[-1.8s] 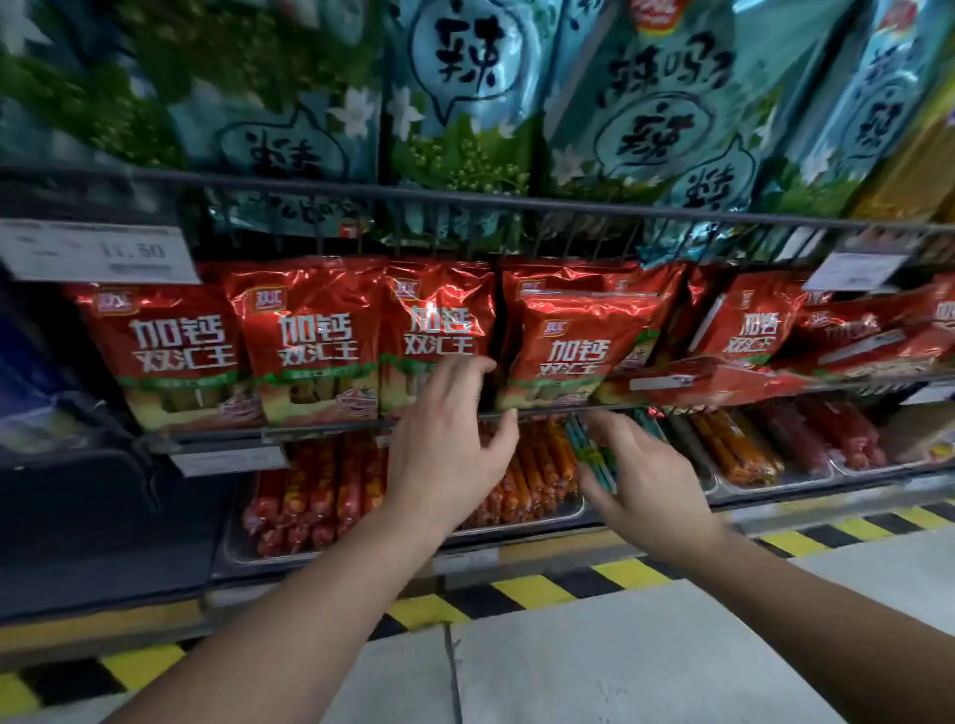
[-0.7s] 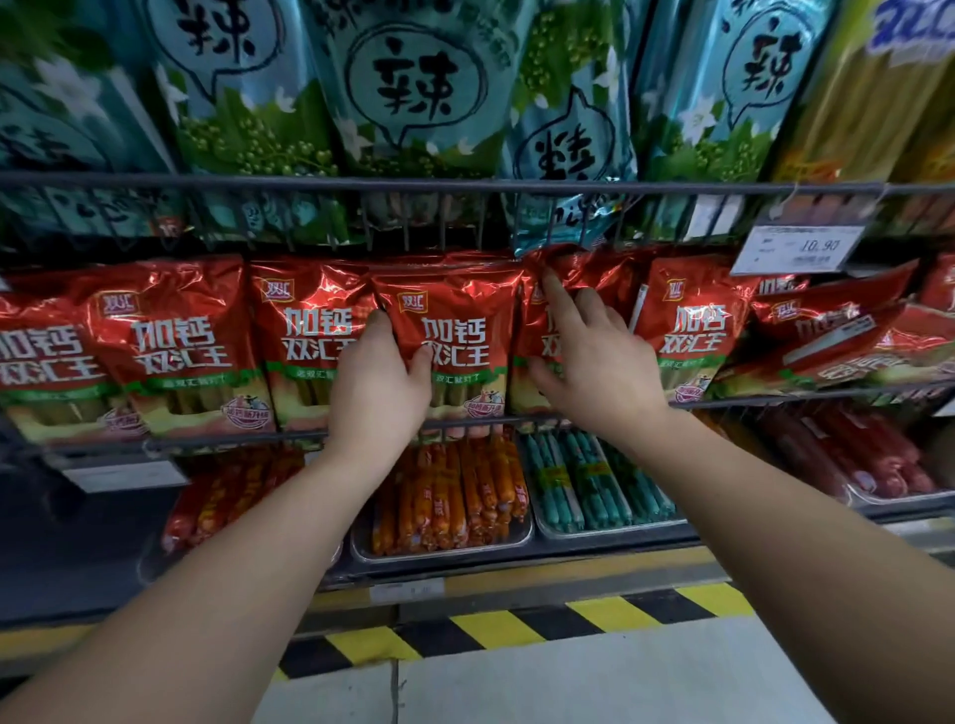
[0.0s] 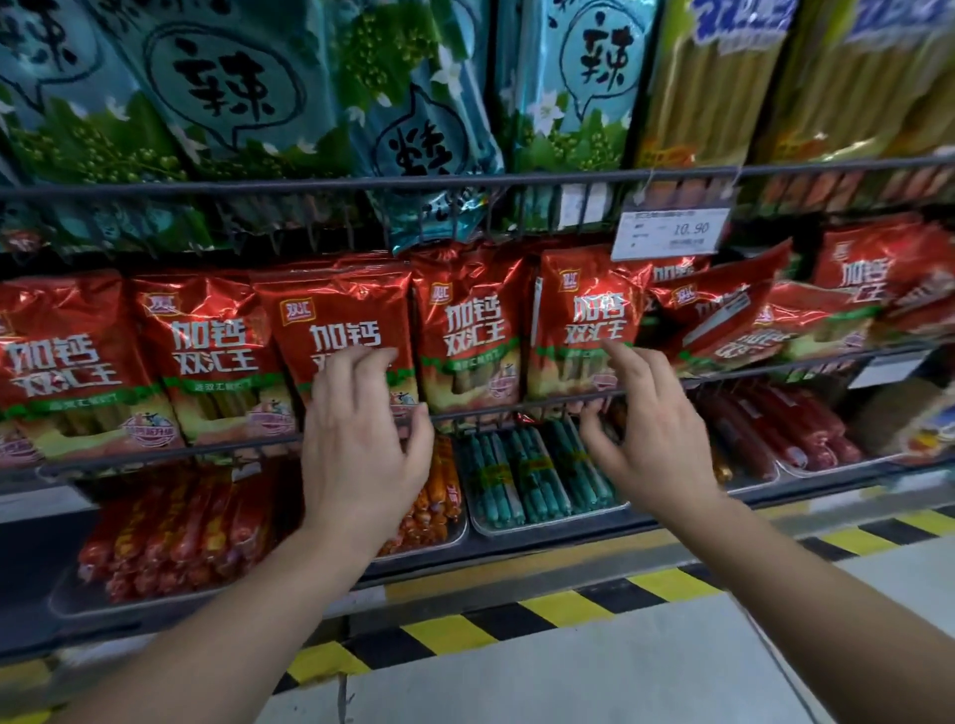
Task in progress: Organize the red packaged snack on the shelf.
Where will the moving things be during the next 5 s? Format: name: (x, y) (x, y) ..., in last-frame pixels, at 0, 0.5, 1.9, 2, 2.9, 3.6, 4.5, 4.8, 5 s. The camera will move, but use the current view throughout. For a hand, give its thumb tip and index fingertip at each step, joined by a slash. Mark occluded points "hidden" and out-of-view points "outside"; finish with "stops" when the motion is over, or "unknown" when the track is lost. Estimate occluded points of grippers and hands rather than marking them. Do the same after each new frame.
red calcium sausage pack: (768, 328) (756, 326) (660, 311) (656, 307) (678, 302) (647, 307) stops
red calcium sausage pack: (716, 303) (716, 303) (762, 281) (762, 285) (780, 286) (817, 271) (863, 266) stops
red calcium sausage pack: (918, 313) (918, 313) (918, 313) (918, 313) (918, 313) (918, 313) (930, 300) (893, 281) (902, 275)
red calcium sausage pack: (928, 269) (928, 269) (928, 269) (928, 269) (928, 269) (928, 269) (932, 248) outside outside
left hand: (419, 405)/(386, 355) (615, 387)/(625, 318) (644, 383)/(684, 308) (642, 380)/(678, 306) (684, 356)/(723, 277) (825, 367)/(849, 298) outside outside (954, 250)/outside
right hand: (586, 407)/(607, 341) (713, 365)/(822, 308) (723, 338)/(743, 272) (721, 336)/(740, 273) (719, 343)/(771, 261) (901, 384)/(918, 335) (946, 306)/outside outside outside

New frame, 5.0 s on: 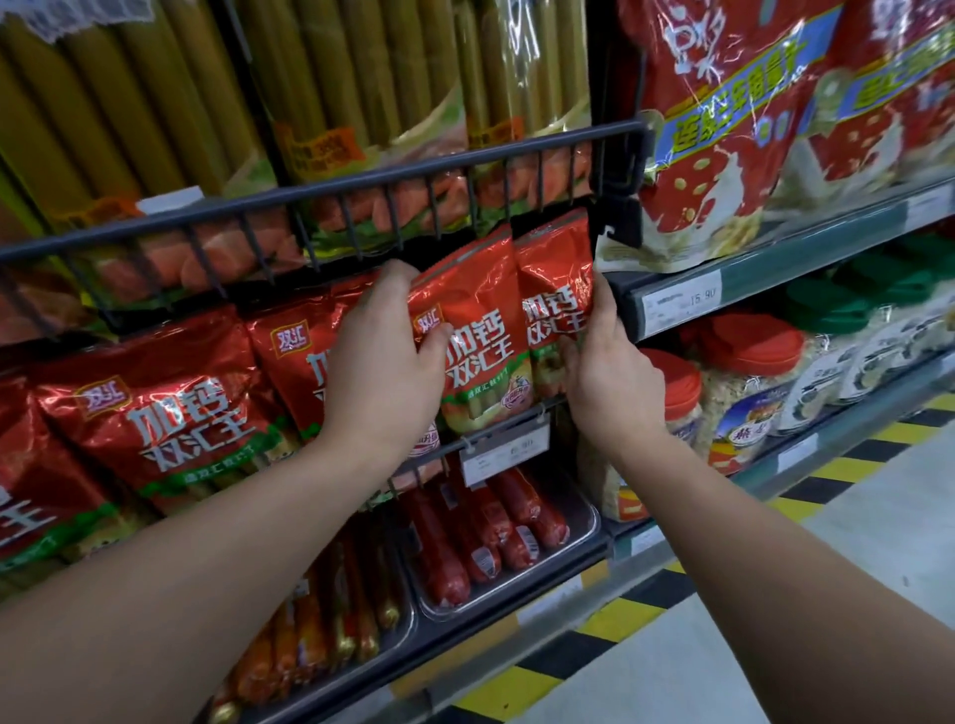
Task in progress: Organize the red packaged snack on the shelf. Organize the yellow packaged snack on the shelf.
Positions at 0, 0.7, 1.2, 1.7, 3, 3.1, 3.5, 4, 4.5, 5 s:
red calcium sausage pack: (477, 336) (485, 339) (471, 337) (481, 340) (442, 291) (442, 291) (442, 291) hidden hidden hidden
red calcium sausage pack: (555, 303) (559, 296) (554, 289) (554, 302) (526, 283) (526, 283) (526, 283) hidden hidden hidden
left hand: (451, 317)/(432, 287) (432, 312)/(439, 226) (399, 305)/(437, 230) (439, 332)/(465, 243) (334, 114)/outside (335, 114)/outside (320, 119)/outside outside outside unknown
right hand: (563, 331)/(596, 275) (575, 317)/(593, 270) (576, 294)/(587, 258) (568, 329)/(584, 292) outside outside outside outside outside unknown

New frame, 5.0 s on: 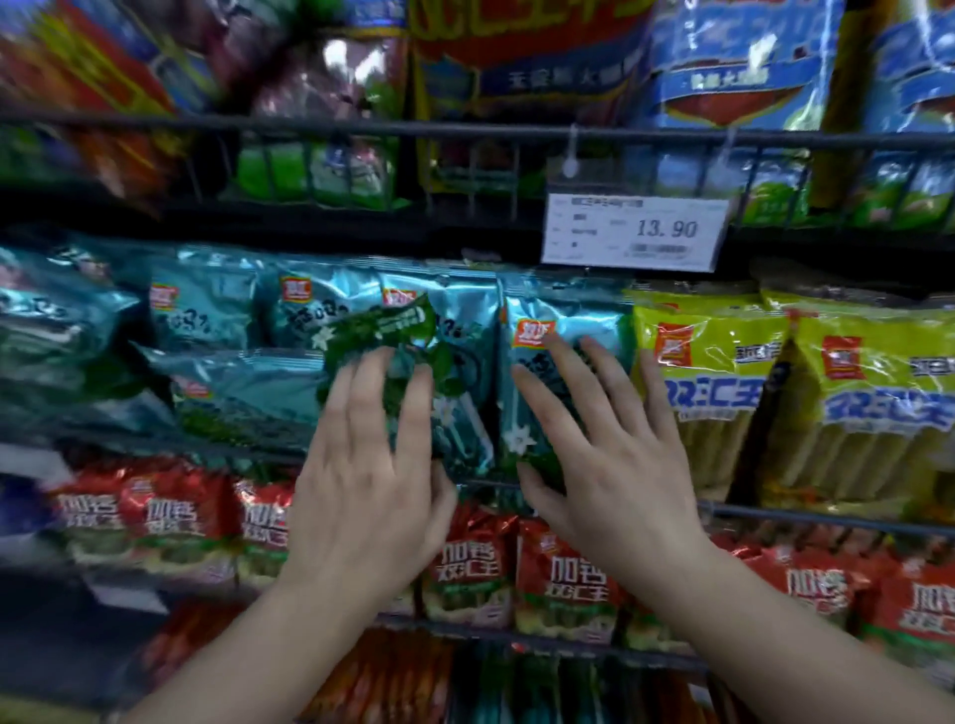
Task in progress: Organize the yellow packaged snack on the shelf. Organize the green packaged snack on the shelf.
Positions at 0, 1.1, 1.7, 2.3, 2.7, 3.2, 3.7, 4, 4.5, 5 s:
teal and green spicy sausage pack: (410, 381) (455, 366) (447, 389) (443, 390) (451, 394) (470, 375) stops
teal and green spicy sausage pack: (246, 396) (246, 396) (246, 396) (330, 354) (333, 359) (320, 363) stops
teal and green spicy sausage pack: (67, 381) (67, 381) (67, 381) (67, 381) (67, 381) (67, 381) (117, 353) (113, 344) (135, 359) (138, 357)
teal and green spicy sausage pack: (52, 306) (52, 306) (52, 306) (52, 306) (52, 306) (52, 306) (52, 306) (52, 306) (27, 325) outside
left hand: (429, 458)/(401, 364) (473, 443)/(495, 333) (311, 485)/(282, 413) (389, 409)/(355, 315) (382, 411)/(351, 313) (175, 462)/(119, 385) (151, 408)/(83, 315) (109, 422)/(71, 338) (49, 358)/outside outside
right hand: (528, 455)/(530, 364) (494, 439)/(492, 331) (461, 444)/(473, 336) (445, 436)/(469, 345) (453, 440)/(471, 348) (310, 445)/(319, 361) (258, 450)/(265, 366) (95, 415)/(29, 328) (135, 407)/(69, 321) (122, 384)/(46, 297)

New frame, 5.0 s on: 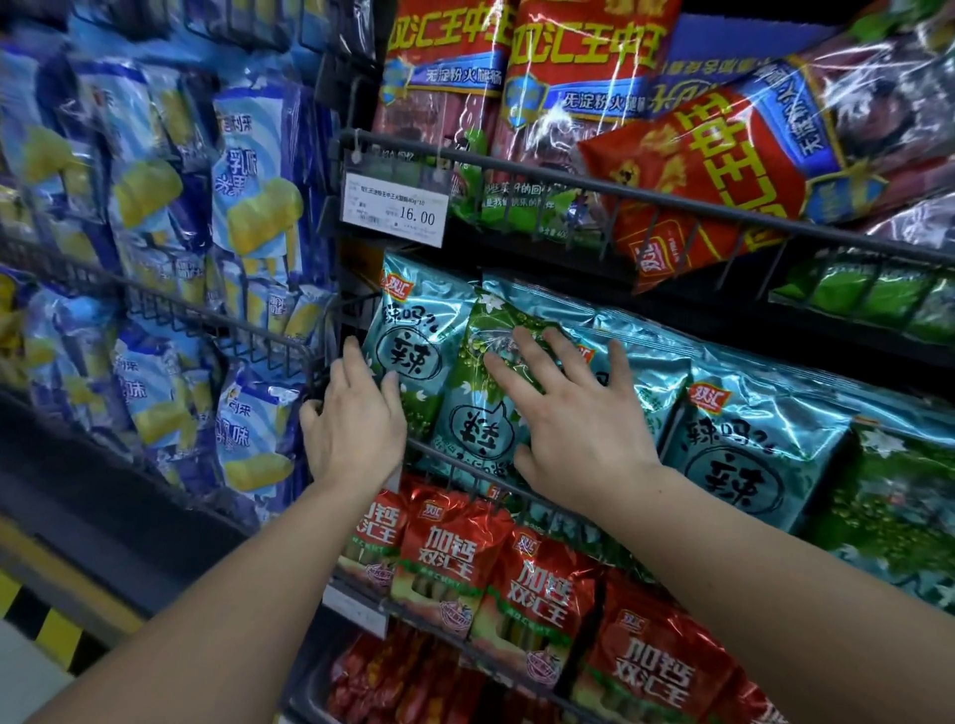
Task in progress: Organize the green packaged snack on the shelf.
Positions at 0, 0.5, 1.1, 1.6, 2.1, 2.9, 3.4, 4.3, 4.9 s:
teal and green spicy sausage pack: (492, 396) (487, 393) (485, 390) (500, 343) (524, 398) (480, 345) (499, 371) (497, 388) (502, 396)
left hand: (388, 369)/(346, 333) (410, 417)/(371, 363) (533, 456)/(442, 380) (538, 411)/(460, 328) (464, 404)/(564, 342) (467, 365)/(485, 330) (466, 375)/(455, 368) (456, 401)/(435, 439) (609, 458)/(567, 407)
right hand: (513, 428)/(491, 335) (511, 461)/(493, 372) (626, 500)/(616, 419) (649, 484)/(643, 395) (582, 401)/(634, 308) (486, 405)/(527, 364) (500, 385)/(569, 340) (511, 439)/(513, 341) (725, 515)/(727, 429)

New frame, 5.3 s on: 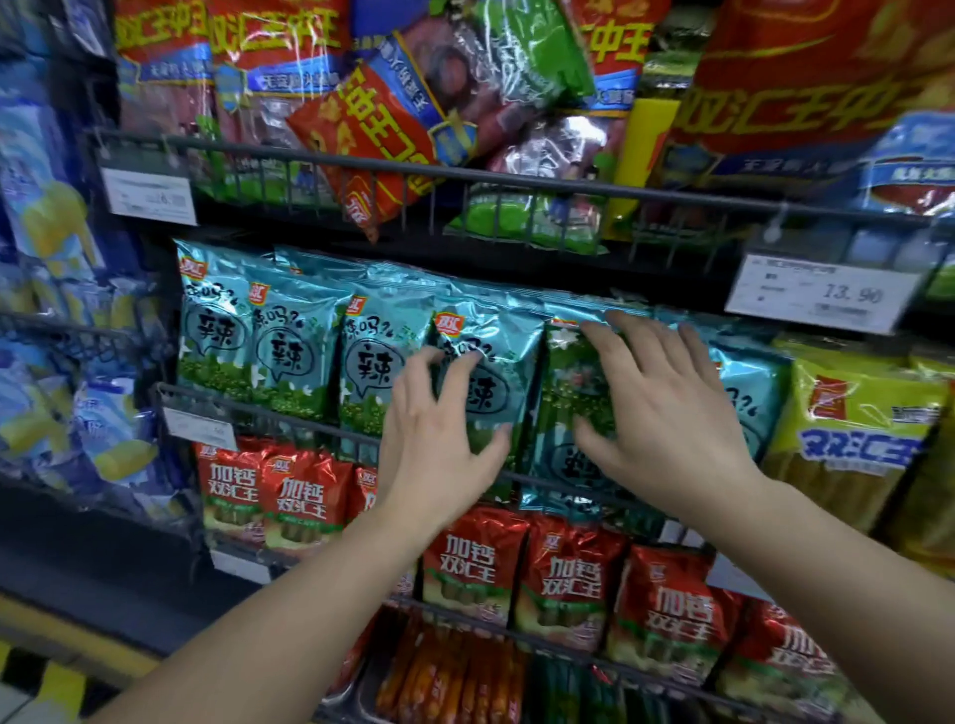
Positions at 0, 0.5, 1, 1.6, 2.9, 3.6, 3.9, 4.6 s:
teal and green spicy sausage pack: (589, 418) (589, 426) (684, 401) (587, 381) (593, 407) (589, 401) (594, 408) (582, 412)
left hand: (507, 419)/(474, 353) (533, 454)/(498, 345) (575, 408)/(516, 389) (564, 357)/(535, 331) (584, 388)/(572, 317) (585, 416)/(587, 338) (568, 444)/(582, 359) (589, 394)/(583, 333)
right hand: (570, 420)/(591, 328) (563, 420)/(583, 350) (696, 394)/(799, 349) (654, 450)/(665, 456) (590, 511)/(624, 432) (577, 540)/(601, 463) (583, 549)/(601, 472) (683, 454)/(691, 393)

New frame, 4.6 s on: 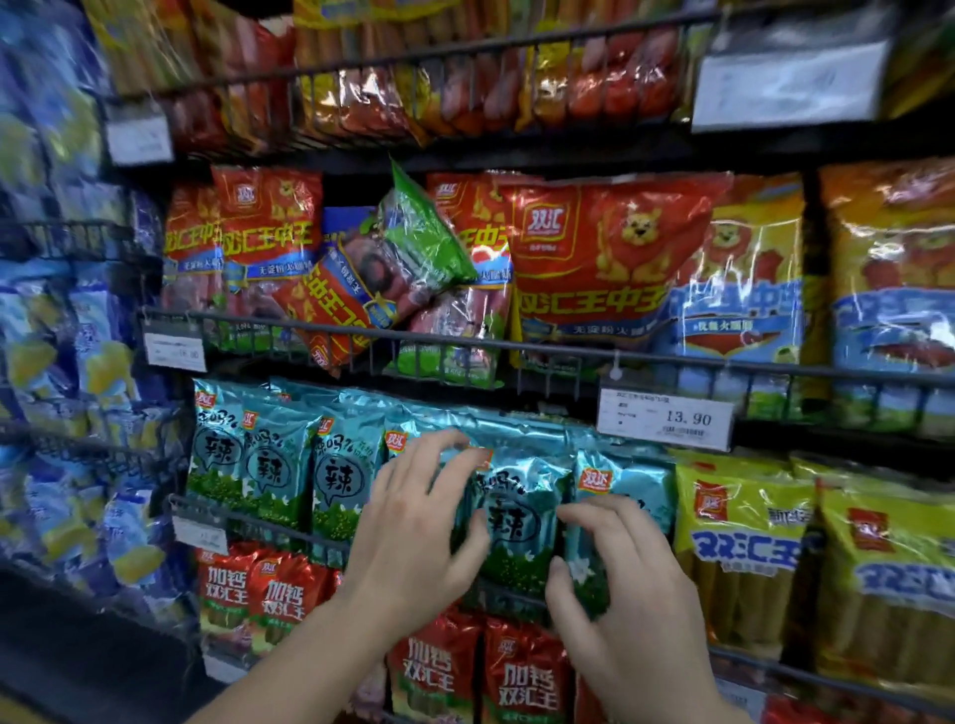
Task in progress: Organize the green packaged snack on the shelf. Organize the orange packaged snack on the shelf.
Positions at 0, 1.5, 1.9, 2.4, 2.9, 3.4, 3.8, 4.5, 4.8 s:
orange-red lion sausage pack with green end: (373, 276) (368, 273) (331, 229) (274, 172) (363, 234) (373, 246) (366, 256) stops
orange-red lion sausage pack with green end: (269, 254) (269, 254) (269, 254) (269, 254) (269, 254) (269, 254) (276, 248) (310, 264) (282, 228)
left hand: (483, 508)/(482, 455) (272, 287)/(282, 284) (281, 197)/(275, 266) (263, 169)/(246, 140) (320, 231)/(310, 225) (322, 293)/(312, 259) (286, 266)/(242, 238) (296, 276)/(246, 245) (309, 268)/(274, 239)
right hand: (552, 562)/(551, 509) (352, 249)/(354, 234) (341, 247)/(347, 195) (278, 197)/(321, 181) (350, 254)/(395, 259) (360, 258)/(416, 267) (335, 251)/(386, 231) (390, 228)/(409, 202) (447, 177)/(450, 140)

